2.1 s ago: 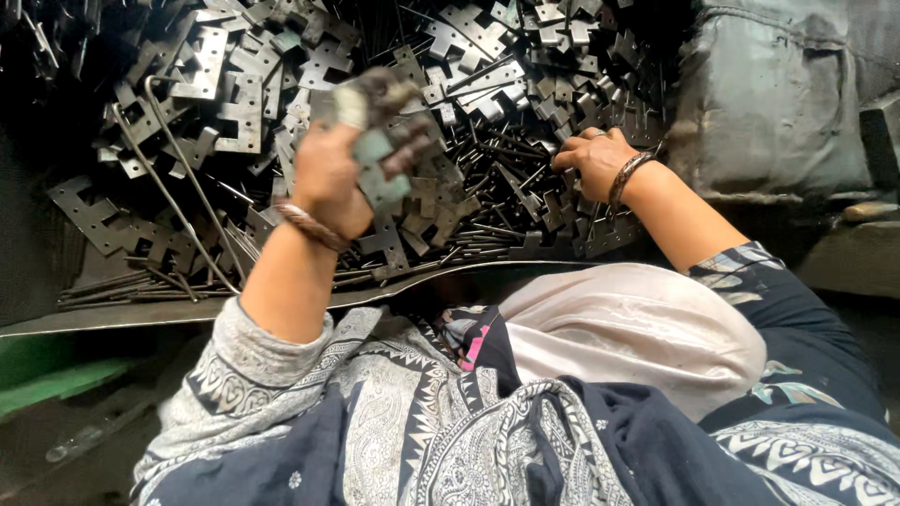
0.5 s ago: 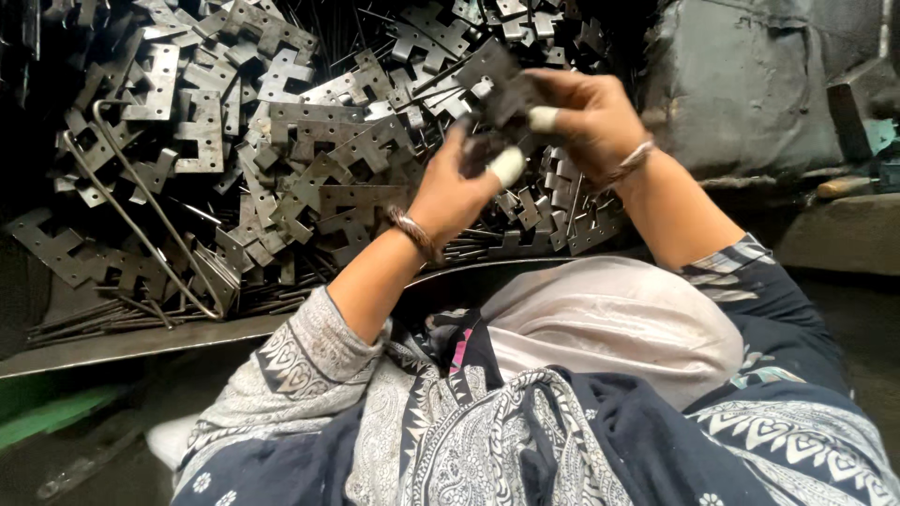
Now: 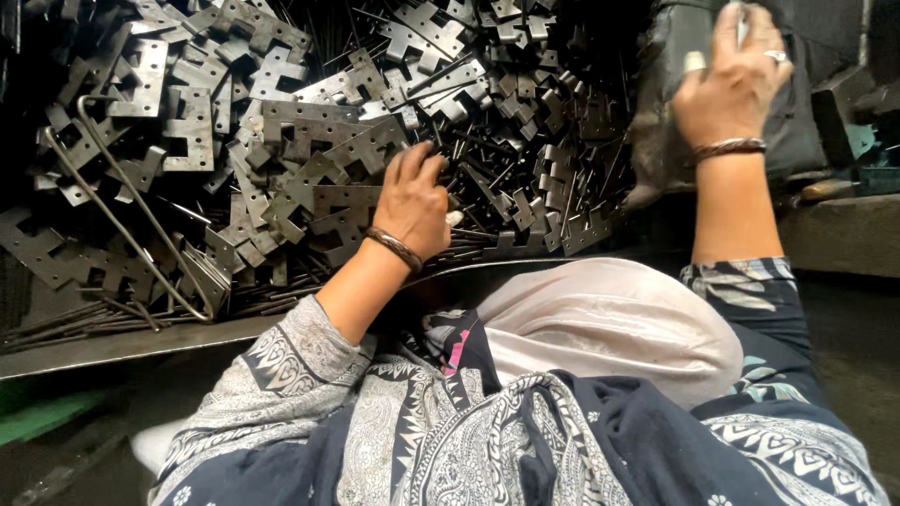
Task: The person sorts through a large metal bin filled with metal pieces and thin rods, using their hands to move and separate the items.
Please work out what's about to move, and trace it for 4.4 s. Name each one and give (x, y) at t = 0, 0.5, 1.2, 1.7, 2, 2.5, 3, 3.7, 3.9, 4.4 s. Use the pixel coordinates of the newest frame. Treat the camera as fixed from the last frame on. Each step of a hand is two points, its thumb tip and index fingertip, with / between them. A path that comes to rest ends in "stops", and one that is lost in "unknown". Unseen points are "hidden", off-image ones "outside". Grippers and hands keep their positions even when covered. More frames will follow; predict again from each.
notched steel hinge leaf: (742, 31) (750, 53) (750, 53) hidden hidden hidden hidden hidden hidden hidden
notched steel hinge leaf: (742, 31) (755, 53) (755, 53) hidden hidden hidden hidden hidden hidden hidden
notched steel hinge leaf: hidden (438, 157) (476, 210) (364, 134) (461, 160) (752, 36) (751, 86) hidden hidden hidden
notched steel hinge leaf: hidden hidden (529, 107) (530, 114) (465, 157) (752, 36) (756, 86) hidden hidden hidden
notched steel hinge leaf: hidden hidden hidden hidden hidden hidden (423, 144) (449, 116) (317, 66) (440, 144)
left hand: (438, 207)/(432, 195) (450, 176)/(447, 160) (472, 210)/(477, 193) (387, 124)/(399, 113) (440, 128)/(469, 129) (421, 160)/(387, 102) (416, 155)/(416, 146) (405, 170)/(394, 118) (343, 102)/(311, 48) (444, 141)/(450, 135)
right hand: (691, 77)/(713, 36) (503, 200)/(502, 179) (551, 129)/(547, 104) (527, 148)/(524, 115) (470, 188)/(446, 121) (732, 48)/(754, 0) (561, 206)/(521, 180) (561, 174)/(551, 153) (557, 187)/(540, 158) (552, 190)/(535, 169)

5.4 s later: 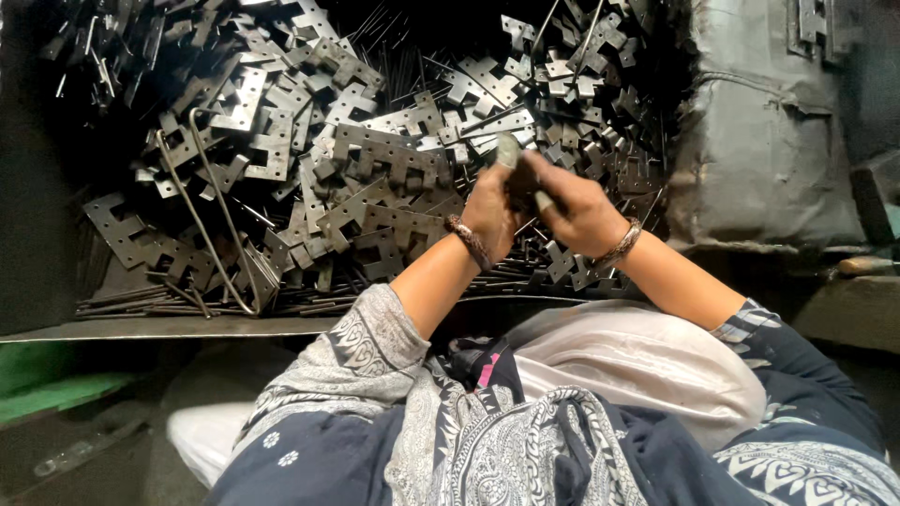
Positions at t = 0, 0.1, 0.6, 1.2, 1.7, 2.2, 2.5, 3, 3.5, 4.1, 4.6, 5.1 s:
notched steel hinge leaf: (517, 176) (543, 157) (776, 106) (748, 125) (748, 125) (748, 125) hidden hidden hidden hidden hidden hidden
notched steel hinge leaf: (523, 176) (543, 154) (776, 106) (752, 125) (752, 125) (752, 125) hidden hidden hidden hidden hidden hidden
notched steel hinge leaf: hidden hidden hidden (392, 128) (487, 222) (496, 210) (420, 162) (480, 189) (744, 90) (723, 121) stops
notched steel hinge leaf: hidden hidden hidden (565, 190) (551, 163) (552, 197) (571, 164) (484, 189) (744, 90) (727, 121) stops
notched steel hinge leaf: hidden hidden hidden hidden hidden hidden hidden hidden hidden hidden (414, 185) (452, 178)
left hand: (504, 151)/(521, 161) (514, 176)/(507, 157) (359, 169)/(324, 139) (353, 105)/(372, 87) (488, 224)/(483, 225) (488, 227)/(493, 210) (441, 158)/(451, 156) (462, 161)/(480, 161) (347, 226)/(329, 207) (405, 235)/(386, 215) (409, 192)/(403, 177) (456, 172)/(461, 159)
right hand: (540, 200)/(530, 152) (570, 174)/(561, 130) (741, 135)/(766, 84) (548, 238)/(565, 228) (577, 164)/(578, 149) (558, 206)/(550, 188) (590, 147)/(586, 128) (502, 207)/(484, 156) (745, 122)/(768, 71) (571, 240)/(580, 233) (575, 205)/(575, 181) (556, 210)/(557, 192)

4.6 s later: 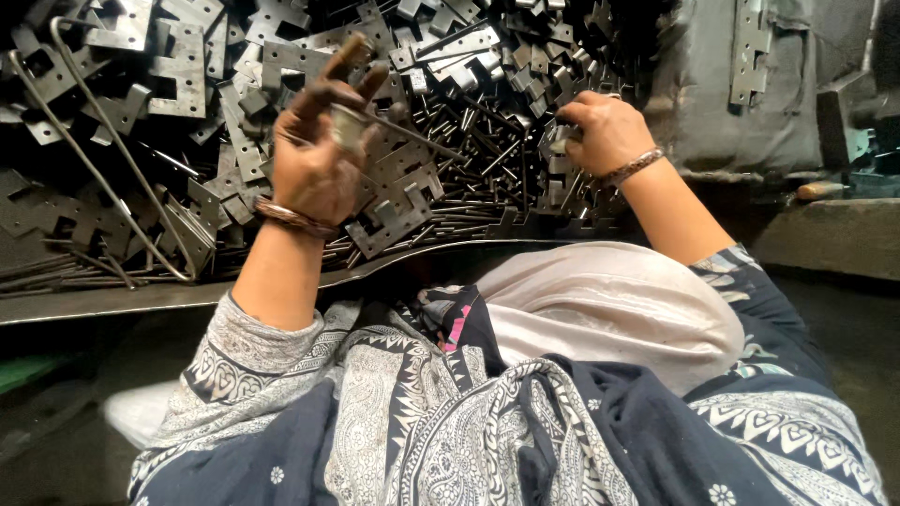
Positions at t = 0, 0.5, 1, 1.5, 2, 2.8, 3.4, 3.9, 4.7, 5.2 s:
notched steel hinge leaf: (387, 126) (427, 119) (448, 162) (439, 132) (441, 125) (746, 43) (736, 63) (736, 63) hidden hidden
notched steel hinge leaf: hidden (541, 138) (568, 101) (547, 110) (456, 106) (746, 43) (741, 63) (741, 63) hidden hidden
notched steel hinge leaf: hidden hidden hidden hidden hidden (392, 174) (432, 132) (433, 176) (402, 124) (459, 129)
notched steel hinge leaf: hidden hidden hidden hidden hidden hidden hidden (523, 140) (535, 151) (466, 126)
left hand: (378, 136)/(371, 117) (432, 111)/(436, 96) (450, 163)/(445, 164) (432, 147)/(435, 134) (414, 89)/(442, 75) (404, 221)/(413, 204) (429, 130)/(441, 125) (456, 180)/(448, 180) (436, 128)/(443, 120) (432, 97)/(464, 91)
right hand: (559, 152)/(559, 125) (537, 157)/(538, 136) (565, 116)/(563, 90) (564, 108)/(564, 98) (491, 118)/(489, 72) (716, 61)/(729, 22) (593, 108)/(582, 90) (546, 141)/(538, 96) (556, 155)/(544, 136) (493, 148)/(475, 104)

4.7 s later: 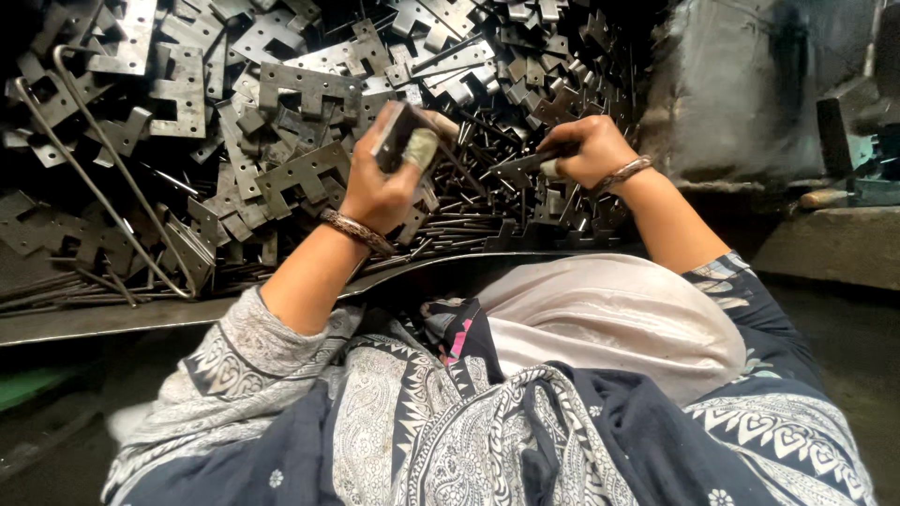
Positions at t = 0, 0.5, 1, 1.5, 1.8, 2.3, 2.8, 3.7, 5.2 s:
notched steel hinge leaf: (397, 138) (454, 141) (686, 46) (725, 71) (725, 71) hidden hidden hidden hidden
notched steel hinge leaf: (532, 162) (461, 138) (686, 46) (729, 71) (729, 71) hidden hidden hidden hidden
notched steel hinge leaf: hidden hidden hidden hidden (396, 164) (358, 62) (399, 66) (438, 153) (794, 28)
notched steel hinge leaf: hidden hidden hidden hidden (554, 113) (551, 115) (550, 122) (545, 126) (794, 28)
left hand: (431, 141)/(437, 133) (428, 110)/(459, 104) (324, 178)/(323, 136) (321, 183)/(324, 158) (376, 161)/(390, 146) (336, 120)/(327, 39) (415, 121)/(418, 31) (444, 155)/(445, 150) (360, 192)/(352, 170)
right hand: (552, 165)/(540, 146) (488, 159)/(470, 117) (684, 66)/(697, 35) (578, 138)/(579, 108) (560, 153)/(563, 130) (557, 147)/(555, 94) (563, 145)/(550, 121) (557, 142)/(549, 119) (758, 57)/outside

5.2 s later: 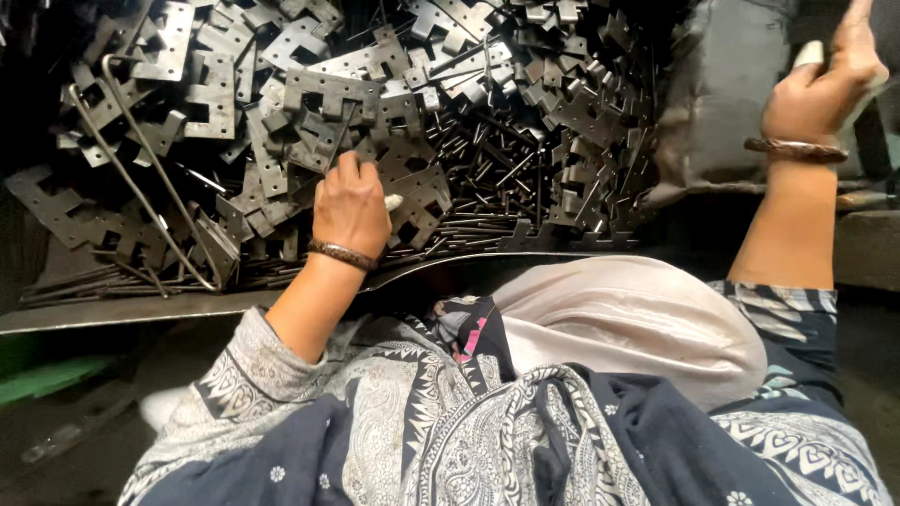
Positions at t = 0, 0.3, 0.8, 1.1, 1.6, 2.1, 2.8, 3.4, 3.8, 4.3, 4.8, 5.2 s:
notched steel hinge leaf: (823, 31) (732, 51) (734, 85) (734, 85) hidden hidden hidden hidden hidden hidden hidden hidden
notched steel hinge leaf: (823, 31) (732, 51) (738, 85) (738, 85) hidden hidden hidden hidden hidden hidden hidden hidden
notched steel hinge leaf: hidden hidden (346, 169) (301, 138) (406, 224) (424, 213) (355, 209) (485, 83) (755, 40) (716, 66) (716, 66) hidden
notched steel hinge leaf: hidden hidden hidden hidden hidden hidden (360, 209) (484, 81) (755, 40) (721, 66) (721, 66) hidden
notched steel hinge leaf: hidden hidden hidden hidden hidden hidden hidden hidden (293, 233) (172, 186) (177, 234) (180, 262)
notched steel hinge leaf: hidden hidden hidden hidden hidden hidden hidden hidden hidden hidden (441, 170) (461, 124)
left hand: (375, 203)/(367, 182) (373, 201)/(360, 168) (350, 181)/(350, 163) (300, 94)/(318, 82) (422, 222)/(419, 221) (425, 230)/(429, 205) (389, 176)/(406, 151) (409, 217)/(383, 163) (310, 228)/(311, 195) (211, 112)/(244, 89) (345, 255)/(344, 250) (305, 237)/(296, 223)
right hand: (787, 58)/outside (698, 102)/(695, 60) (579, 207)/(560, 201) (604, 214)/(578, 209) (538, 180)/(519, 160) (472, 186)/(477, 138) (490, 159)/(448, 170) (554, 92)/(538, 52) (766, 74)/(781, 33) (493, 182)/(464, 137) (511, 155)/(507, 134) (534, 127)/(531, 110)

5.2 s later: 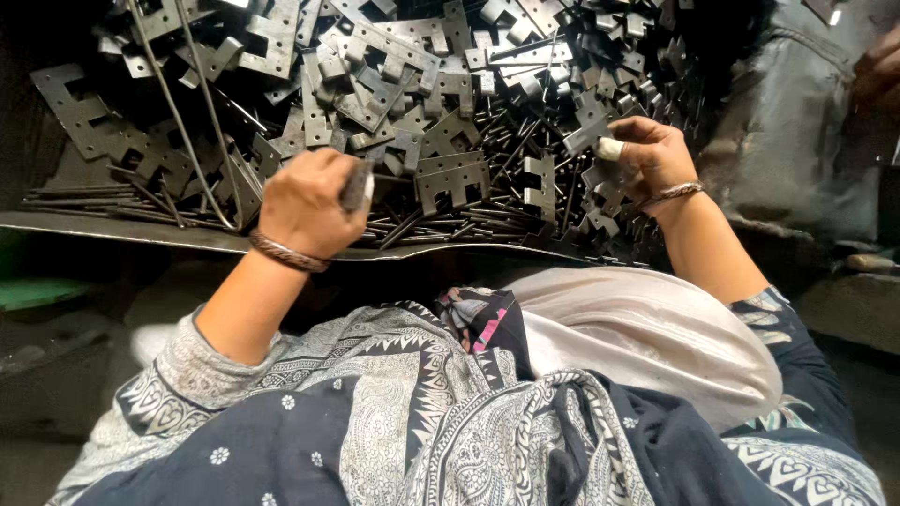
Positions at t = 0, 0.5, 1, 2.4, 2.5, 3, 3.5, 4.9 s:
notched steel hinge leaf: (359, 186) (545, 132) (844, 82) (863, 104) (863, 104) hidden hidden hidden
notched steel hinge leaf: (591, 126) (589, 95) (844, 82) (868, 104) (868, 104) hidden hidden hidden
notched steel hinge leaf: hidden hidden hidden (502, 182) (493, 114) (511, 89) (500, 148) (539, 131)
notched steel hinge leaf: hidden hidden hidden (572, 160) (567, 157) (613, 138) (597, 145) (621, 77)
left hand: (360, 200)/(353, 184) (453, 103)/(475, 88) (467, 200)/(470, 166) (478, 175)/(487, 166) (471, 149)/(468, 66) (519, 104)/(524, 76) (514, 149)/(506, 148) (534, 117)/(550, 89)
right hand: (604, 151)/(604, 135) (559, 134)/(562, 86) (820, 113)/(846, 75) (587, 154)/(581, 133) (587, 152)/(579, 131) (632, 148)/(635, 128) (609, 152)/(612, 134) (611, 103)/(635, 36)

